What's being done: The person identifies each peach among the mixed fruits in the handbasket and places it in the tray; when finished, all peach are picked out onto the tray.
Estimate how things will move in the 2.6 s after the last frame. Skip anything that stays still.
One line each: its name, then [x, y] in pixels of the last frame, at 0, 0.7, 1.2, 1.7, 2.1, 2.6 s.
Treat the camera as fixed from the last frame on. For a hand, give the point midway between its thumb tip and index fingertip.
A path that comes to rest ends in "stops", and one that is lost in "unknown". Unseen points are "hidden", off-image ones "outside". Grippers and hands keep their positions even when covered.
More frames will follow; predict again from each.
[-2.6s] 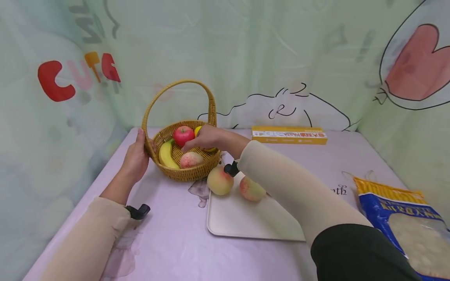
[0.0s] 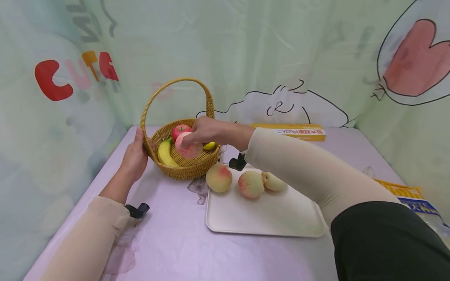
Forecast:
pink speckled peach: [188, 145] [199, 137] [209, 149] [217, 176] [220, 198] [222, 206]
right hand: [201, 143] [207, 136] [219, 146] [228, 172] [229, 196] [232, 203]

